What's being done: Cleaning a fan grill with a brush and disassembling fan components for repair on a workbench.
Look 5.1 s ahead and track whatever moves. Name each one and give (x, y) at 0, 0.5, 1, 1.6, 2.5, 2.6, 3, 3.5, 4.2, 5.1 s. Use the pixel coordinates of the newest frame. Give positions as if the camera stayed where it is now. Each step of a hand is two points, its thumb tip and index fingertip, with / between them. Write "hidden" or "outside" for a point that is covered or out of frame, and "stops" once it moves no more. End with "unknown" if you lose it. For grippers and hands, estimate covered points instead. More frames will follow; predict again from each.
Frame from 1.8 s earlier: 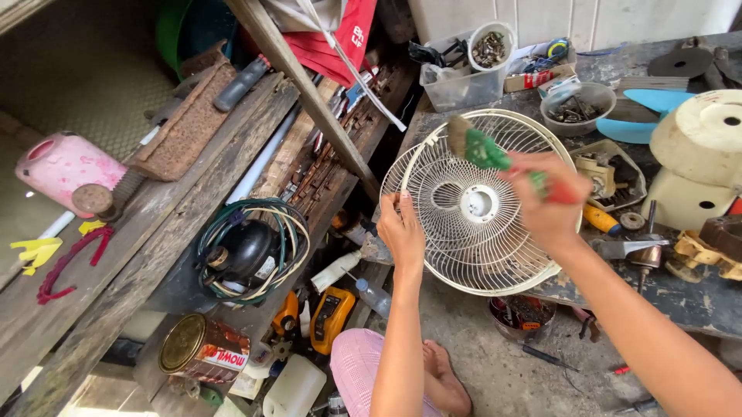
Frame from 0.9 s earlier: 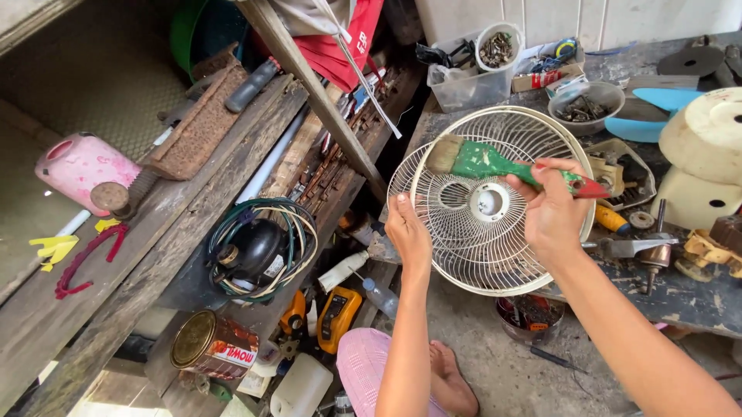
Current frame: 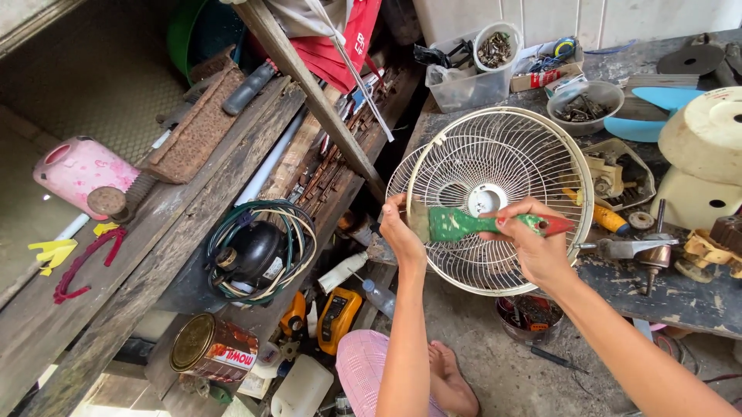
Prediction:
green and red paintbrush: (480, 225) (515, 162) (509, 156) (611, 179) (489, 252) (493, 216) (575, 162) (536, 289) (567, 232) (525, 218)
left hand: (384, 203)/(414, 196) (418, 197)/(416, 204) (422, 205)/(411, 204) (416, 216)/(412, 207) (415, 208)/(411, 202) (415, 206)/(411, 202) (414, 209)/(410, 206) stops
right hand: (498, 223)/(504, 220) (534, 159)/(542, 162) (528, 157)/(537, 156) (632, 172)/(629, 178) (492, 254)/(485, 250) (496, 220)/(492, 214) (579, 167)/(575, 162) (548, 304)/(539, 295) (571, 242)/(564, 232) (531, 230)/(526, 229)

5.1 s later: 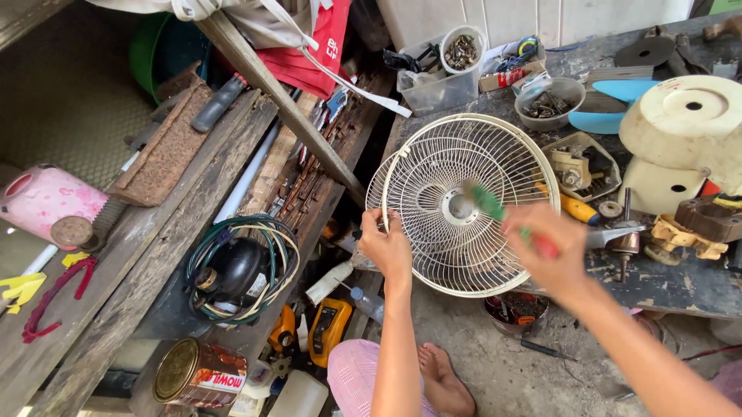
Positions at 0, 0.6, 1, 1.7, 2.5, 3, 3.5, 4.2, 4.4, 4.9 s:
green and red paintbrush: (503, 215) (508, 248) (532, 228) (531, 220) (461, 204) (535, 201) (547, 205) (503, 223) (513, 219) (546, 222)
left hand: (396, 217)/(392, 211) (395, 217)/(390, 213) (395, 218)/(391, 213) (396, 215)/(393, 214) (399, 214)/(394, 211) (391, 220)/(388, 220) (392, 219)/(386, 219) (393, 223)/(390, 222) (395, 223)/(391, 222) (500, 330)/(489, 276)
right hand: (509, 227)/(505, 226) (517, 255)/(514, 247) (544, 233)/(544, 225) (538, 229)/(533, 222) (466, 209)/(463, 208) (542, 209)/(534, 207) (559, 206)/(556, 202) (508, 231)/(508, 231) (516, 224)/(514, 223) (553, 225)/(552, 220)

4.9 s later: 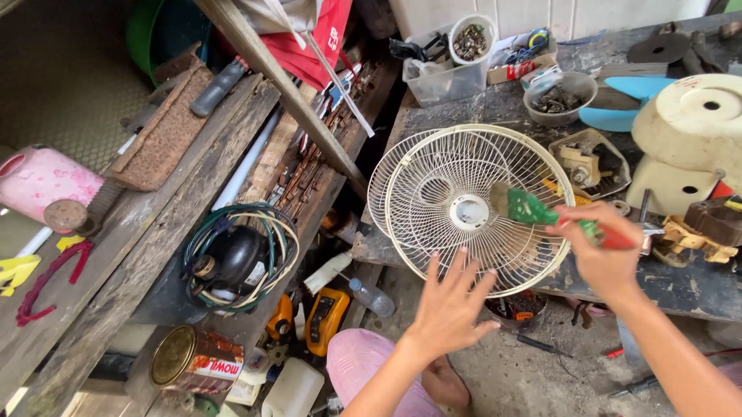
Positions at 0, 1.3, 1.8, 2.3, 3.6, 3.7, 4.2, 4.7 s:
green and red paintbrush: (554, 218) (438, 294) (514, 146) (516, 147) (428, 268) (440, 248) (514, 207) (527, 258)
cream-rimmed fan grill with solid hub: (475, 211) (422, 183) (446, 193) (452, 193) (441, 195) (440, 196) stops
left hand: (502, 326)/(494, 271) (351, 233)/(351, 234) (363, 221)/(372, 236) (376, 220)/(382, 214) (364, 224)/(373, 229) (363, 226)/(372, 228) (361, 223)/(366, 247) (362, 225)/(366, 223)
right hand: (561, 221)/(560, 216) (453, 338)/(444, 334) (538, 186)/(520, 201) (544, 135)/(542, 139) (444, 288)/(438, 290) (461, 272)/(456, 271) (521, 230)/(521, 224) (536, 264)/(538, 262)

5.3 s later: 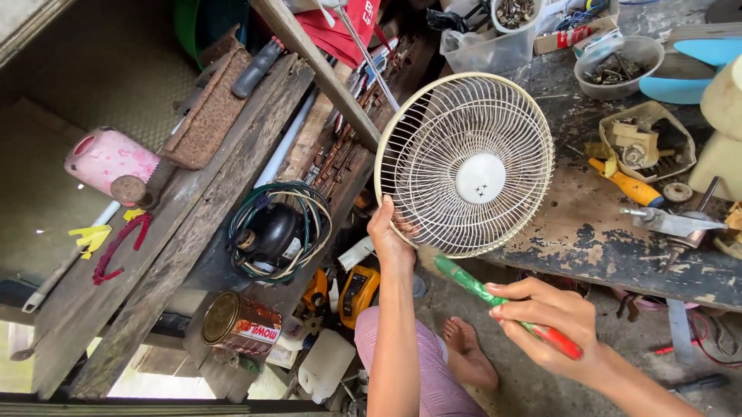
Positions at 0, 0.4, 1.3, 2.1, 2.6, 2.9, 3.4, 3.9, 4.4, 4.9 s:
green and red paintbrush: (487, 295) (615, 209) (509, 293) (534, 230) (520, 238) (480, 181) (579, 174) (497, 326) (598, 218) (599, 206)
left hand: (389, 198)/(394, 212) (389, 199)/(397, 197) (385, 200)/(392, 204) (394, 201)/(402, 197) (392, 200)/(400, 196) (395, 196)/(405, 196) (389, 203)/(395, 194) (387, 203)/(393, 201) stops
right hand: (503, 314)/(499, 312) (615, 222)/(617, 223) (523, 310)/(517, 308) (540, 261)/(535, 260) (528, 264)/(524, 266) (493, 226)/(479, 223) (579, 195)/(574, 189) (510, 355)/(507, 352) (596, 244)/(595, 245) (603, 219)/(604, 218)

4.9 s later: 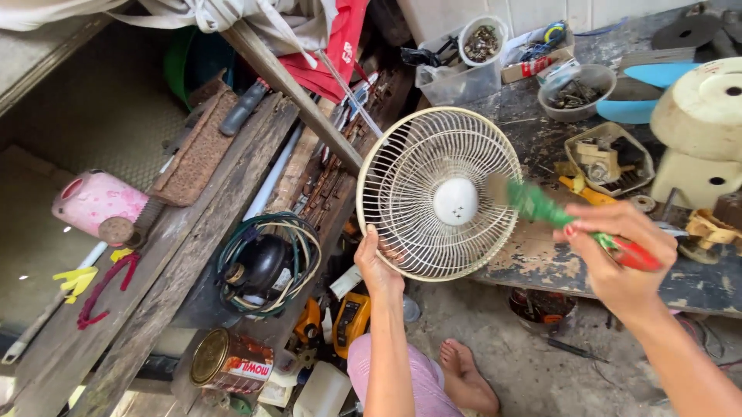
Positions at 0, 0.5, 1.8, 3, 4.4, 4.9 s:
green and red paintbrush: (561, 218) (501, 268) (607, 355) (609, 363) (507, 148) (520, 136)
cream-rimmed fan grill with solid hub: (445, 197) (452, 195) outside outside (553, 135) (553, 135)
white wire fan grill with open centre: (438, 183) (438, 183) (438, 183) (438, 183) (450, 175) (460, 163)
left hand: (375, 226)/(381, 223) (375, 226)/(381, 224) (575, 115)/(598, 147) (584, 160)/(589, 171) (401, 216)/(392, 196) (412, 210)/(400, 185)
right hand: (567, 229)/(566, 228) (512, 302)/(513, 303) (603, 365)/(581, 362) (599, 369)/(584, 367) (510, 163)/(506, 162) (520, 176)/(513, 177)

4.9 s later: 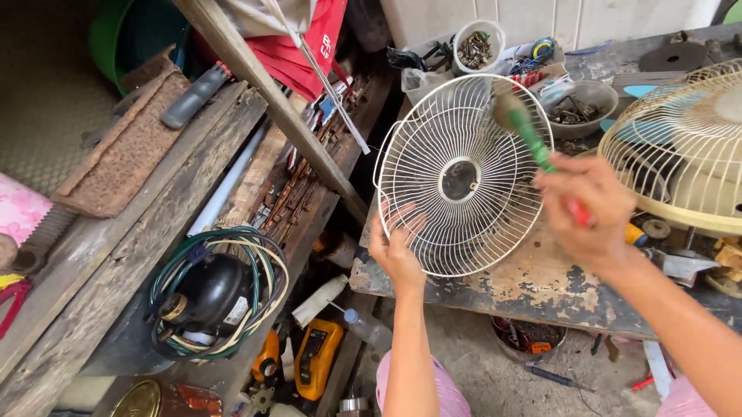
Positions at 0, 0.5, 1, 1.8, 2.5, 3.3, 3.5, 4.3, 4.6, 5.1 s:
green and red paintbrush: (538, 151) (504, 143) (468, 156) (455, 268) (562, 182) (475, 266) (553, 182) (456, 219) (567, 134) (489, 254)
white wire fan grill with open centre: (460, 178) (458, 179) (461, 177) (449, 178) (447, 182) (445, 179) (445, 182) (492, 176) (458, 179) (361, 187)
left hand: (405, 231)/(390, 202) (401, 225)/(386, 197) (390, 204)/(378, 183) (379, 210)/(366, 191) (375, 216)/(366, 195) (378, 218)/(366, 196) (374, 219)/(363, 200) (406, 217)/(395, 201) (382, 223)/(374, 207) (393, 219)/(418, 202)
right hand: (536, 197)/(528, 197) (512, 185)/(501, 185) (480, 199)/(471, 195) (474, 284)/(455, 284) (566, 185)/(559, 182) (491, 267)/(475, 270) (558, 200)/(550, 197) (497, 245)/(482, 246) (592, 146)/(585, 148) (522, 269)/(513, 269)

